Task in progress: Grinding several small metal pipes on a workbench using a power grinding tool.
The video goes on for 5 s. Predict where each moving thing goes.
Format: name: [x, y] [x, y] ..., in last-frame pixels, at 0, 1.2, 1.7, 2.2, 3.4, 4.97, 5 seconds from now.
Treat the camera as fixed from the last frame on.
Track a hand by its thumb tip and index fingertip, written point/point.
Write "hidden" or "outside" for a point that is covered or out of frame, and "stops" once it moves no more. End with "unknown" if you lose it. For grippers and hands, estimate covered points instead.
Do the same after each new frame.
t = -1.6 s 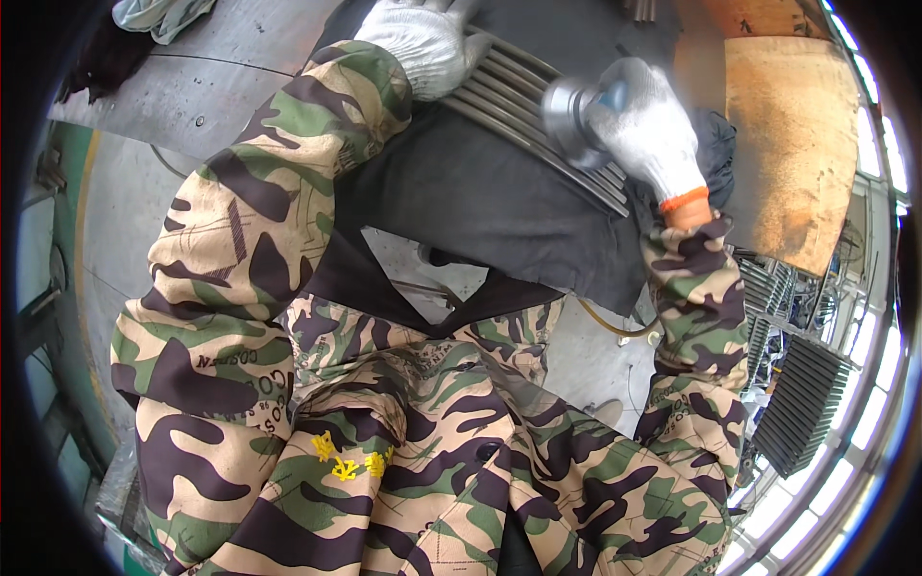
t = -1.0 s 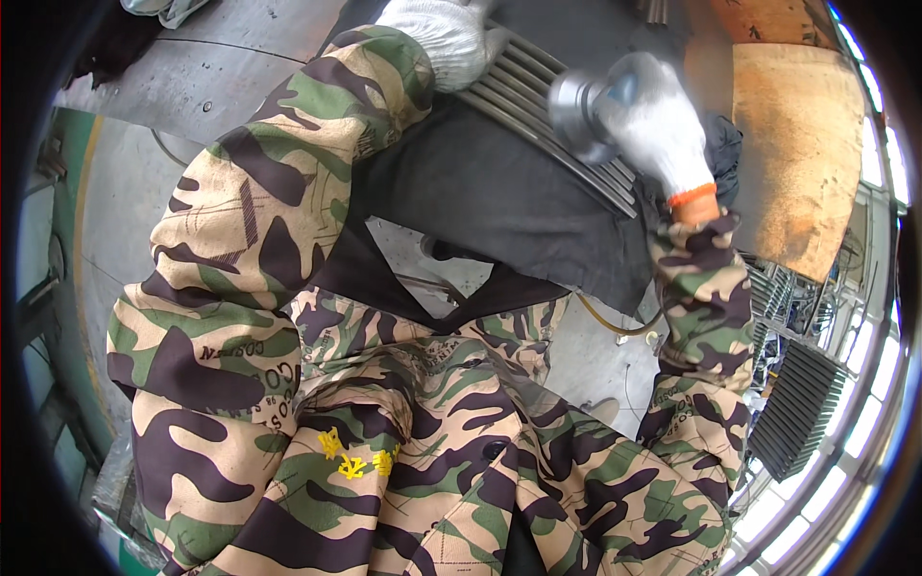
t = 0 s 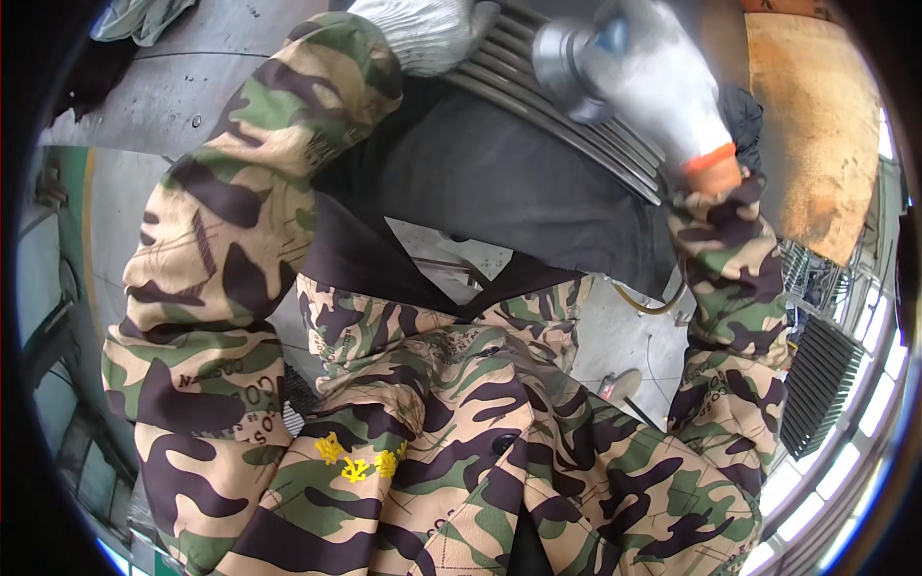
blue pneumatic disc sander: [579, 65] [578, 87] [682, 126] [682, 176] [655, 190] [672, 217] [674, 214]
bunch of curved metal pipes: [513, 66] [508, 89] [524, 95] [514, 58] [514, 58] [493, 46] [489, 46]
left hand: [478, 3]/outside [462, 16]/outside [450, 19]/outside [633, 187]/[663, 135] [677, 237]/[690, 143] [539, 124]/[568, 71] [531, 121]/[564, 67]
right hand: [592, 40]/[613, 24] [595, 42]/[613, 52] [691, 105]/[688, 80] [729, 177]/[705, 136] [707, 182]/[674, 145] [736, 220]/[696, 170] [738, 218]/[699, 169]

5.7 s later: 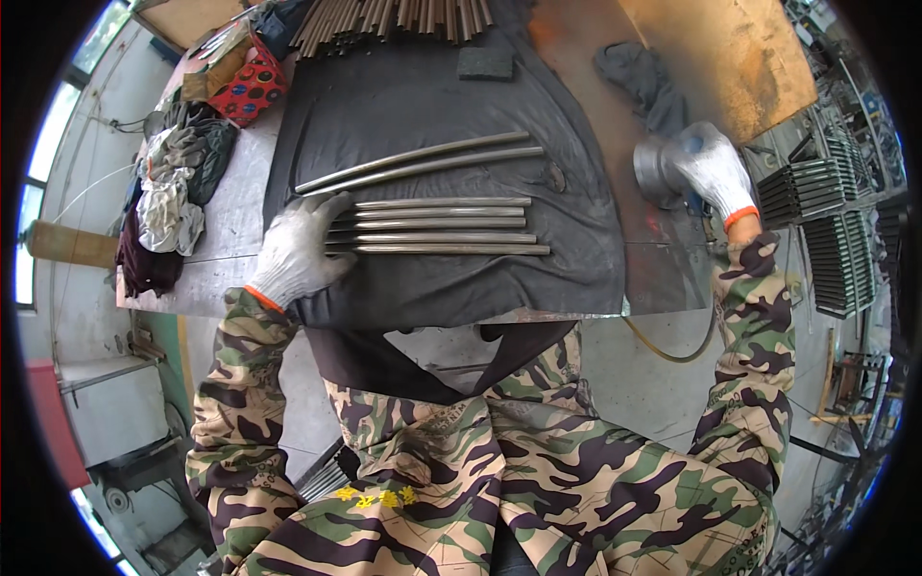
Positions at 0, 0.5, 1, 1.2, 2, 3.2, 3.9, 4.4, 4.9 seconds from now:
blue pneumatic disc sander: [667, 167] [663, 165] [663, 165] [663, 165] [663, 165] [663, 165] [663, 165] [710, 146] [610, 148]
bunch of curved metal pipes: [421, 225] [430, 225] [440, 221] [441, 213] [455, 262] [441, 164] [450, 156] [427, 155] [427, 155]
left hand: [345, 254]/[344, 193] [353, 253]/[354, 194] [376, 257]/[359, 198] [378, 249]/[362, 195] [372, 291]/[356, 273] [383, 212]/[352, 130] [373, 206]/[346, 130] [440, 259]/[432, 209] [636, 283]/[644, 276]
right hand: [673, 151]/[685, 137] [616, 169]/[629, 132] [521, 238]/[524, 199] [521, 235]/[523, 196] [557, 263]/[552, 234] [593, 113]/[569, 88] [631, 126]/[646, 76] [722, 136]/[725, 119] [668, 176]/[660, 132]

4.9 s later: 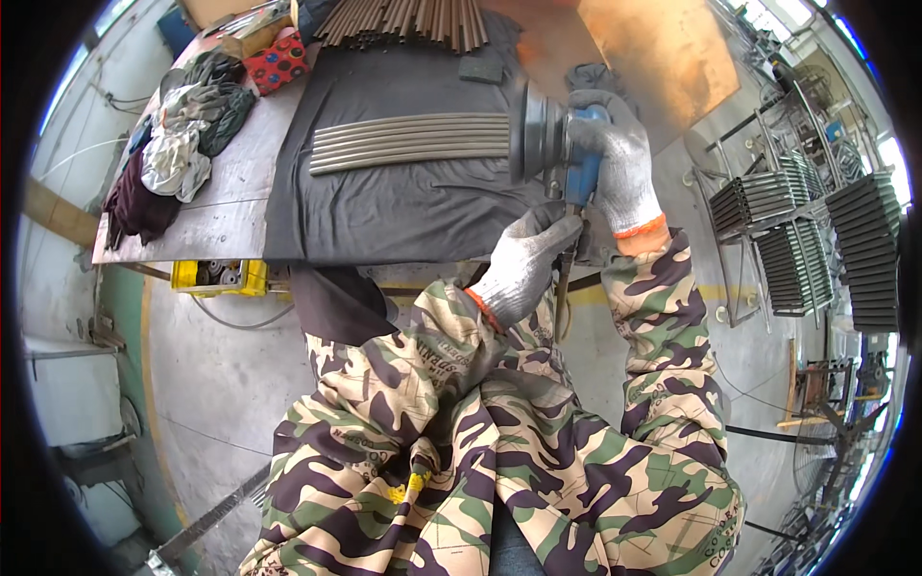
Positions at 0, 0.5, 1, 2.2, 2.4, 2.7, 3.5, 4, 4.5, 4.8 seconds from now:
blue pneumatic disc sander: [555, 140] [554, 160] [548, 164] [497, 135] [485, 139] [482, 142] [459, 139] [448, 122] [480, 126] [468, 134]
bunch of curved metal pipes: [415, 138] [415, 138] [415, 138] [420, 148] [417, 144] [420, 148] [418, 151] [404, 165] stops
left hand: [575, 219]/[582, 219] [574, 229]/[575, 231] [576, 231]/[576, 235] [385, 144]/[365, 115] [383, 140]/[362, 110] [383, 134]/[364, 111] [377, 139]/[359, 106] [445, 172]/[439, 151] [550, 139]/[565, 137] [562, 150]/[585, 159]
right hand: [584, 126]/[579, 105] [584, 145]/[571, 121] [580, 146]/[567, 125] [507, 121]/[512, 99] [498, 123]/[502, 101] [489, 125]/[496, 105] [473, 117]/[477, 98] [464, 97]/[473, 74] [484, 99]/[494, 77] [502, 98]/[511, 78]

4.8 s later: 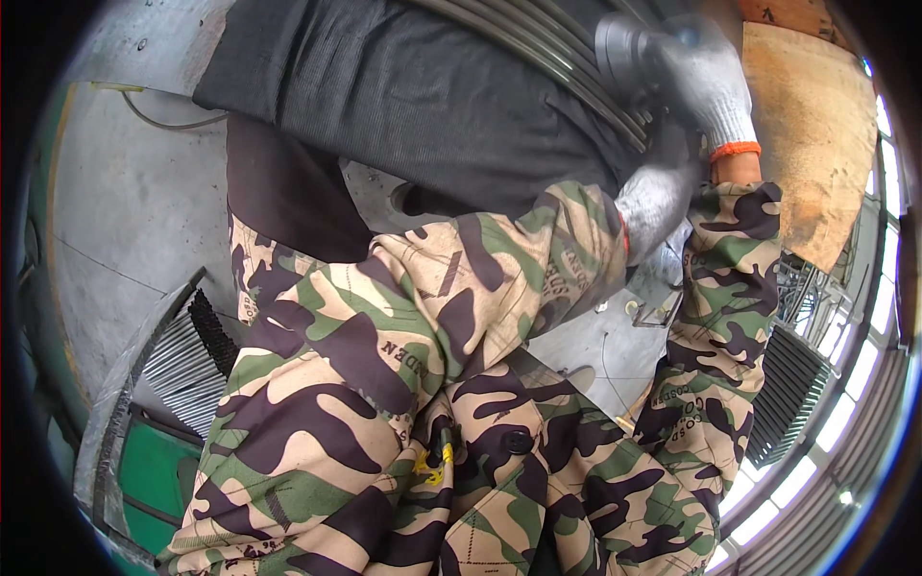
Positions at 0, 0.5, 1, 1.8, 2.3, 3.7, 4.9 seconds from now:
blue pneumatic disc sander: [638, 58] [670, 80] [661, 91] [624, 23] [630, 38] [630, 46] [610, 66]
bunch of curved metal pipes: [530, 33] [530, 33] [591, 26] outside outside outside outside
left hand: [716, 169]/[718, 188] [697, 205]/[687, 191] outside outside outside [652, 145]/[659, 140] [574, 136]/[584, 150]
right hand: [687, 54]/[704, 43] [693, 48]/[702, 48] [683, 73]/[698, 56] [654, 11]/[663, 2] [651, 25]/[670, 11] [668, 26]/[676, 18] [664, 62]/[642, 65]

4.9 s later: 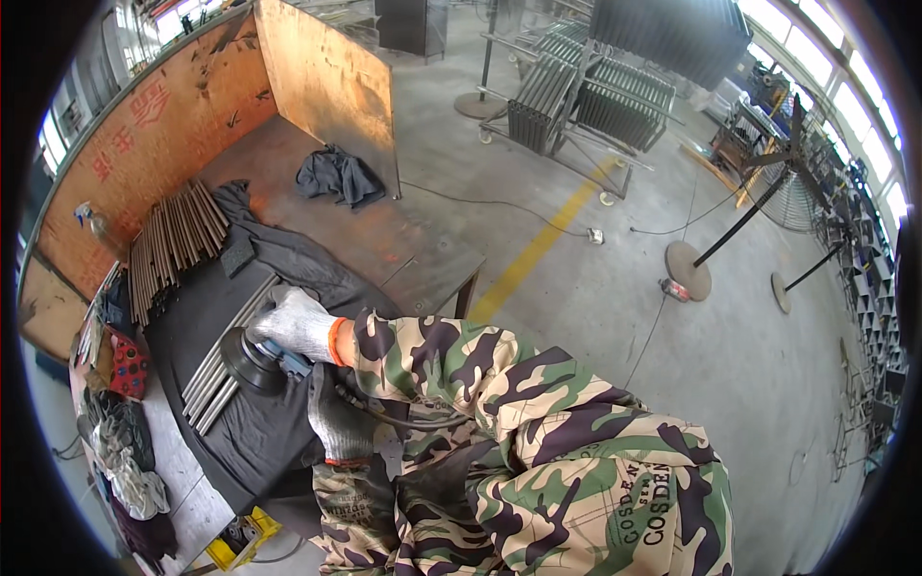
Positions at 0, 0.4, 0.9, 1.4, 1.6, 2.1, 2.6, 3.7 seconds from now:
blue pneumatic disc sander: [268, 357] [266, 362] [261, 371] [336, 245] [325, 249] [334, 240] [342, 246] [294, 248]
left hand: [323, 374]/[334, 364] [317, 377]/[332, 379] [318, 378]/[328, 384] [269, 373]/[234, 353] [257, 352]/[204, 317] [282, 255]/[256, 245] [290, 285]/[259, 264] [211, 361]/[182, 344]
right hand: [252, 333]/[266, 324] [257, 338]/[262, 330] [257, 338]/[254, 337] [317, 219]/[318, 207] [313, 232]/[314, 206] [334, 226]/[334, 201] [337, 233]/[339, 204] [280, 232]/[281, 207]

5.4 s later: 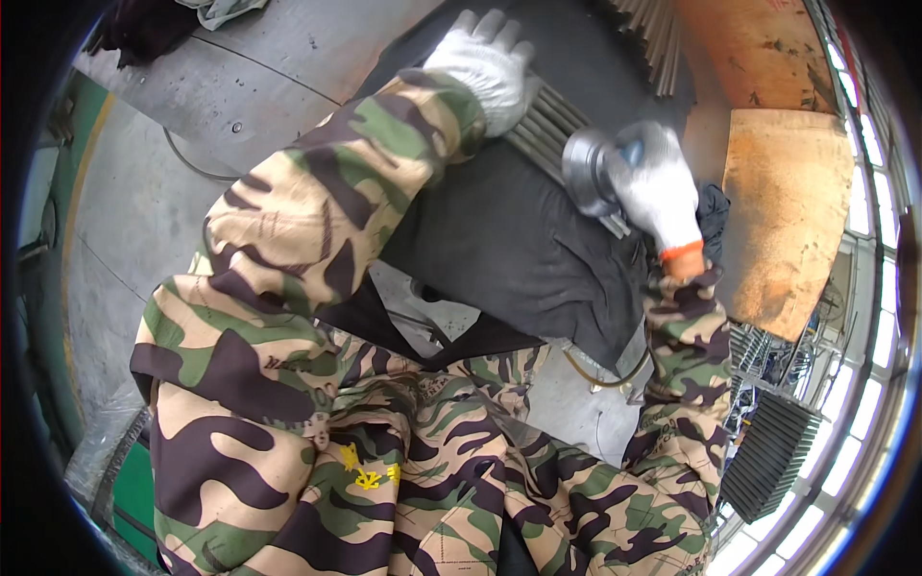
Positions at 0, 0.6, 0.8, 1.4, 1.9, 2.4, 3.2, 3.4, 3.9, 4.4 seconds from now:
blue pneumatic disc sander: [599, 168] [583, 162] [567, 176] [556, 158] [561, 142] [582, 164] [571, 165] [585, 169] [591, 202] [602, 208]
bunch of curved metal pipes: [547, 130] [520, 126] [515, 127] [510, 134] [512, 132] [529, 141] [510, 135] [523, 148] stops
left hand: [527, 82]/[522, 50] [498, 93]/[513, 55] [495, 99]/[501, 47] [501, 100]/[509, 54] [500, 100]/[508, 53] [508, 99]/[516, 56] [498, 95]/[500, 49] [498, 103]/[513, 67] [501, 101]/[509, 66] [491, 91]/[503, 51]
right hand: [610, 148]/[624, 139] [595, 145]/[610, 131] [582, 149]/[597, 133] [570, 130]/[585, 116] [578, 123]/[593, 110] [592, 145]/[604, 124] [591, 148]/[613, 128] [594, 156]/[614, 141] [620, 185]/[620, 168] [623, 196]/[626, 177]

